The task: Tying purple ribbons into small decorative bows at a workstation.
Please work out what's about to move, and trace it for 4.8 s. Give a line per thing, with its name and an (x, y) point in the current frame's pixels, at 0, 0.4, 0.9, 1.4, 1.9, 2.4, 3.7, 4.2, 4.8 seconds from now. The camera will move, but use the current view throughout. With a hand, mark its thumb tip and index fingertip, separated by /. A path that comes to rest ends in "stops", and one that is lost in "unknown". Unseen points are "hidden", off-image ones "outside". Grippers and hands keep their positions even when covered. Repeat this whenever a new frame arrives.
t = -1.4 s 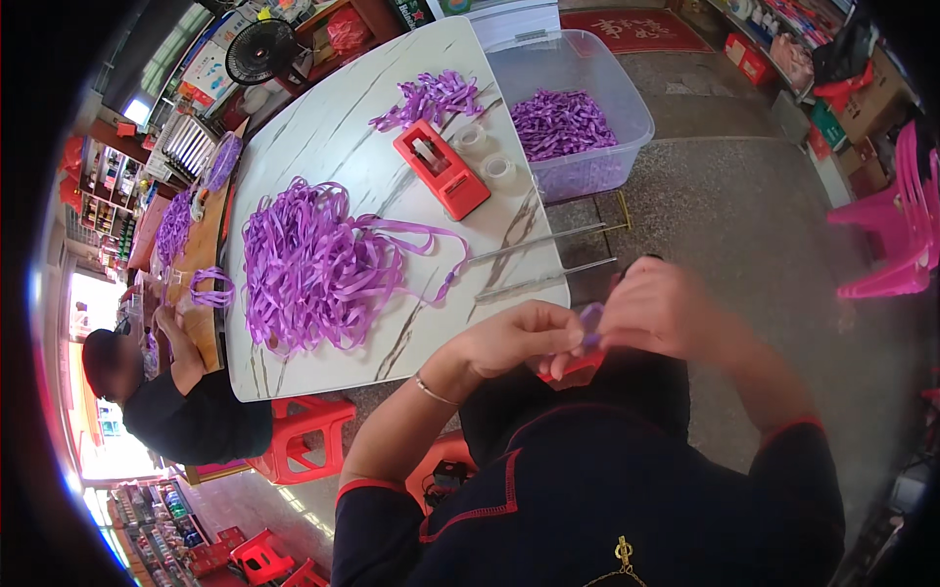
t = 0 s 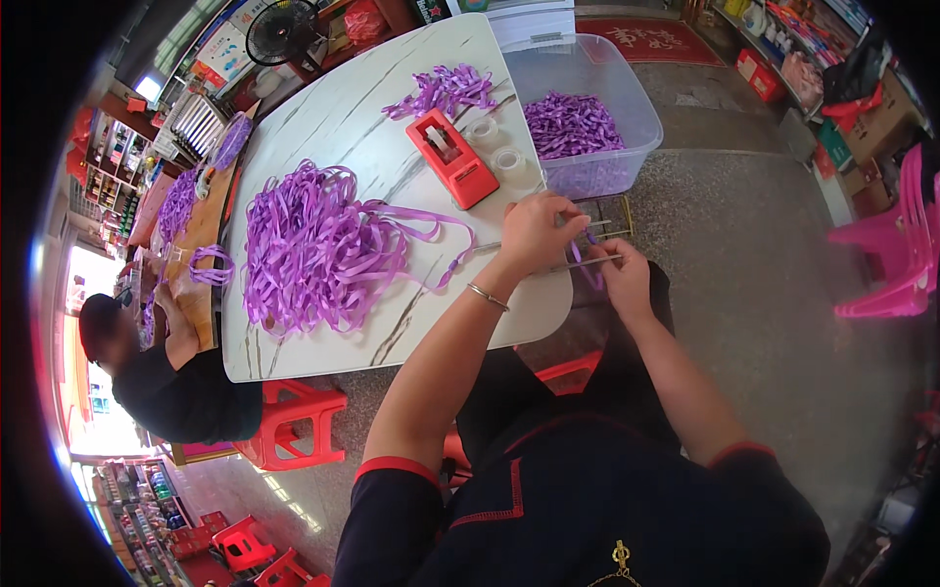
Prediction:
purple ribbon loop: (586, 261) (585, 264) (597, 301) (607, 341) (603, 340) (614, 346) (579, 238) (590, 290) (599, 299)
right hand: (593, 251)/(593, 253) (588, 260)/(586, 256) (614, 382)/(610, 378) (623, 461)/(622, 452) (617, 460)/(614, 452) (636, 473)/(627, 458) (569, 194)/(568, 206) (606, 349)/(599, 354) (617, 370)/(606, 372)

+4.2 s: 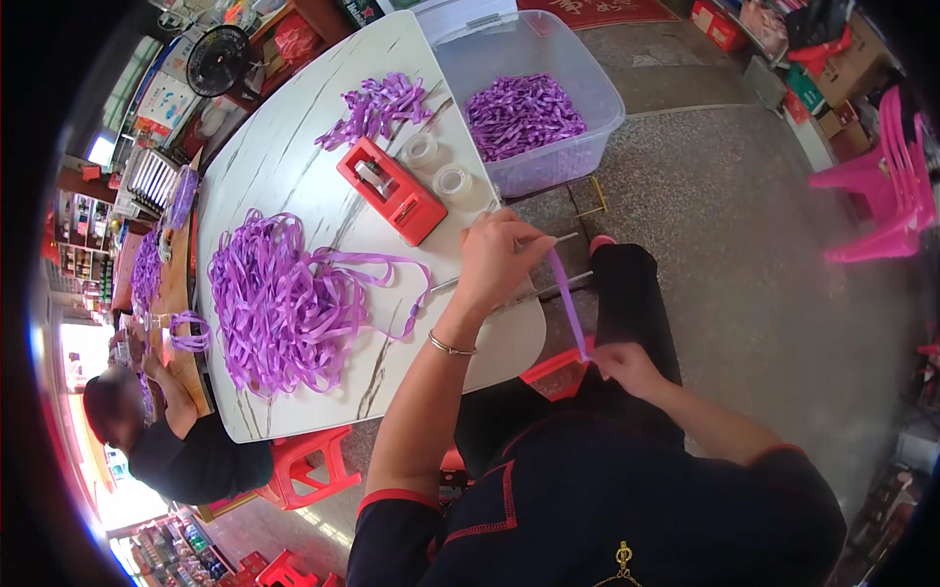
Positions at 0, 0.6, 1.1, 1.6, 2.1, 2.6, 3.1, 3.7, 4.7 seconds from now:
purple ribbon loop: (568, 301) (577, 317) (571, 317) (572, 303) (572, 303) (572, 315) (568, 309) (549, 239) (557, 264)
left hand: (547, 244)/(540, 239) (555, 241)/(543, 239) (549, 241)/(538, 241) (575, 282)/(555, 237) (568, 285)/(551, 237) (547, 246)/(544, 230) (538, 240)/(539, 235) (527, 232)/(525, 232) (549, 241)/(540, 243)
right hand: (594, 356)/(588, 360) (606, 390)/(595, 393) (590, 390)/(586, 390) (597, 364)/(592, 369) (596, 370)/(591, 371) (595, 389)/(589, 386) (592, 383)/(584, 374) (538, 185)/(527, 195) (563, 285)/(562, 283)

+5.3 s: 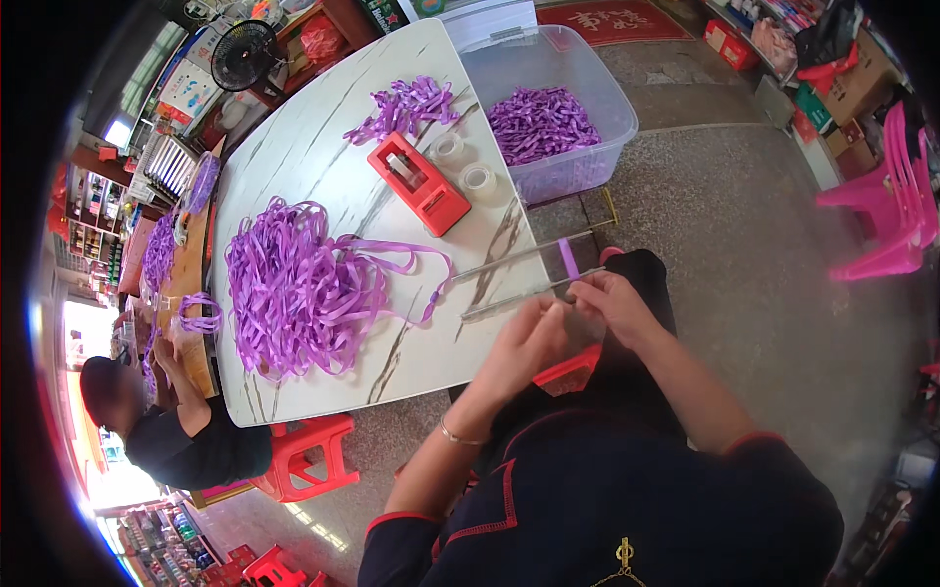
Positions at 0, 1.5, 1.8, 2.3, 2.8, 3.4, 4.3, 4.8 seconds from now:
strip of clear tape: hidden hidden (413, 183) (438, 225) (482, 210) (568, 265) (602, 298) (591, 323)
left hand: (552, 305)/(563, 305) (569, 313)/(580, 290) (570, 313)/(579, 291) (571, 320)/(585, 286) (574, 318)/(581, 291) (573, 319)/(589, 283) (565, 305)/(584, 281) (583, 317)/(587, 288)
right hand: (572, 285)/(569, 291) (434, 173)/(443, 173) (410, 188)/(422, 190) (442, 229)/(451, 229) (488, 208)/(497, 205) (570, 262)/(585, 256) (596, 287)/(606, 294) (590, 324)/(599, 326)

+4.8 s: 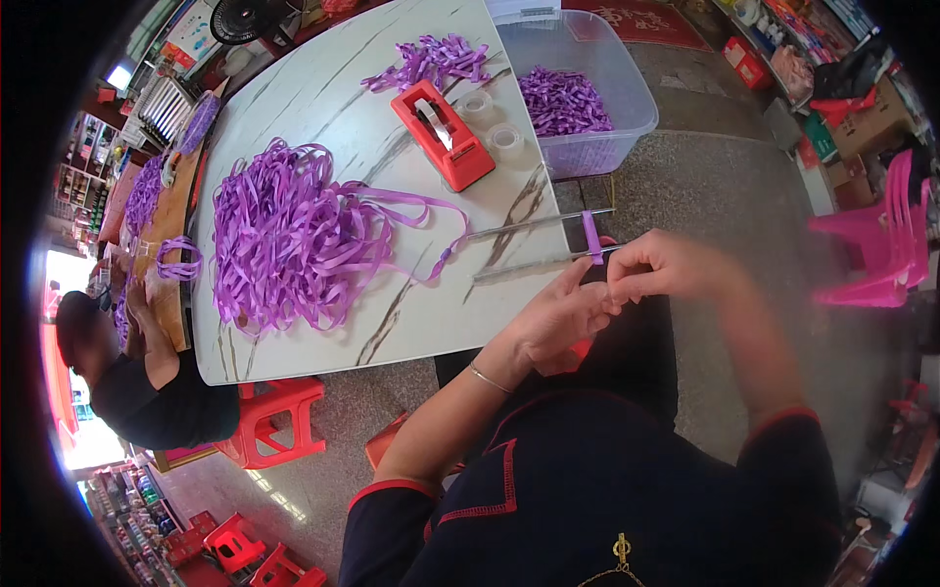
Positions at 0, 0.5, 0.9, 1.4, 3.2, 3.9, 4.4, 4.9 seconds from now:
strip of clear tape: (613, 298) (619, 298) (633, 279) (594, 239) (585, 244) (583, 243) (590, 239) (591, 237)
right hand: (617, 297)/(623, 301) (628, 300)/(635, 301) (649, 283)/(657, 279) (609, 237)/(616, 228) (575, 235)/(558, 230) (590, 233)/(586, 235) (609, 217)/(596, 236) (600, 231)/(595, 238)

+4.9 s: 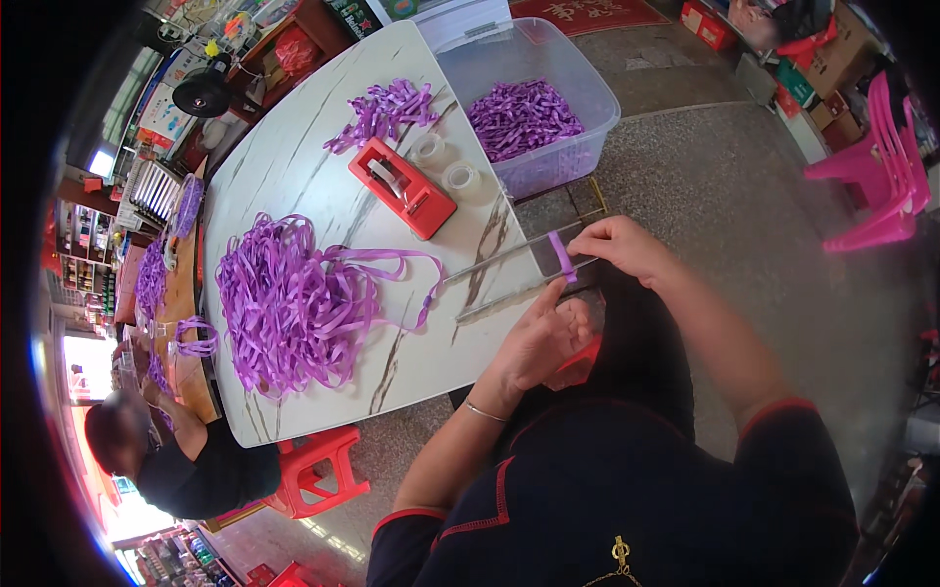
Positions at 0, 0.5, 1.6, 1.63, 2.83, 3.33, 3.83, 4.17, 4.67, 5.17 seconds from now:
purple ribbon loop: (562, 257) (563, 259) (563, 258) (563, 257) (563, 256) (569, 260) (583, 280) hidden hidden hidden
left hand: (568, 315)/(576, 278) (570, 317)/(580, 281) (567, 315)/(577, 278) (568, 315)/(577, 279) (564, 302)/(576, 285) (550, 302)/(587, 289) (578, 293)/(577, 253) (403, 163)/(407, 158) (357, 129)/(358, 133) (426, 312)/(415, 306)
right hand: (572, 246)/(571, 253) (560, 255)/(550, 264) (557, 251)/(579, 250) (560, 251)/(579, 251) (565, 240)/(539, 250) (572, 238)/(560, 253) (587, 269)/(580, 301) (521, 289)/(509, 304) (505, 335)/(502, 331) (503, 334)/(504, 330)

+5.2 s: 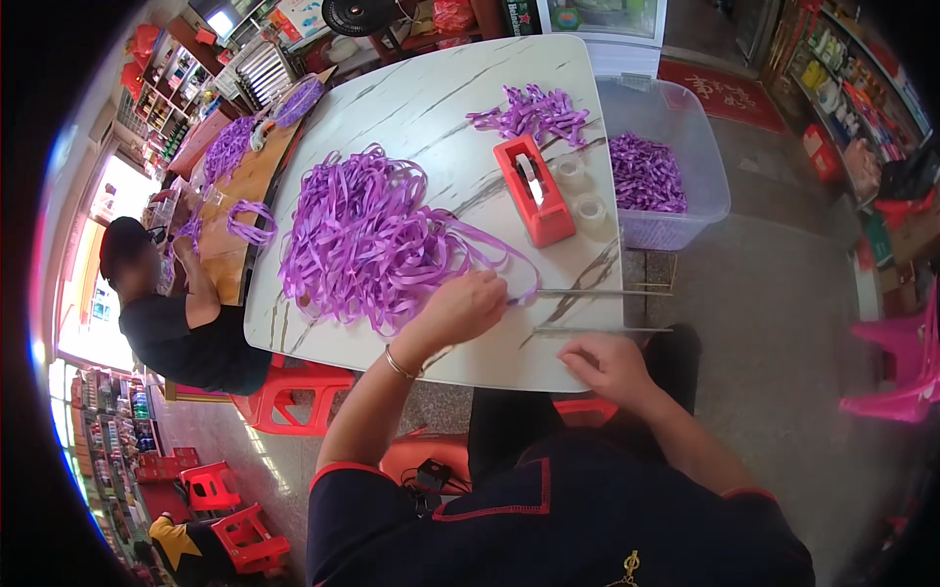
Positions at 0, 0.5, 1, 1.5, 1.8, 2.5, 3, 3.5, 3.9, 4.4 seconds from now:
purple ribbon loop: (511, 267) (337, 93) (376, 76) (330, 91) (327, 102) (295, 117) (282, 115) (274, 104) (229, 171) (428, 185)
large tangled pile of purple ribbons: (370, 239) (369, 239) (386, 238) (371, 235) (377, 233) (370, 243) (367, 245) (377, 245) (388, 252) (388, 264)
left hand: (503, 308)/(496, 298) (302, 9)/(334, 3) (298, 10)/(317, 20) (207, 22)/(221, 23) (215, 65)/(224, 66) outside (210, 1)/(226, 0) (184, 42)/(198, 39) (175, 69)/(188, 61) (312, 136)/(344, 113)
right hand: (569, 359)/(569, 355) (570, 357)/(569, 352) (529, 314)/(532, 275) (435, 209)/(443, 186) (478, 174)/(466, 137) (375, 216)/(389, 152) (351, 264)/(372, 197) (425, 209)/(424, 223) (491, 262)/(496, 234) (471, 295)/(467, 275)

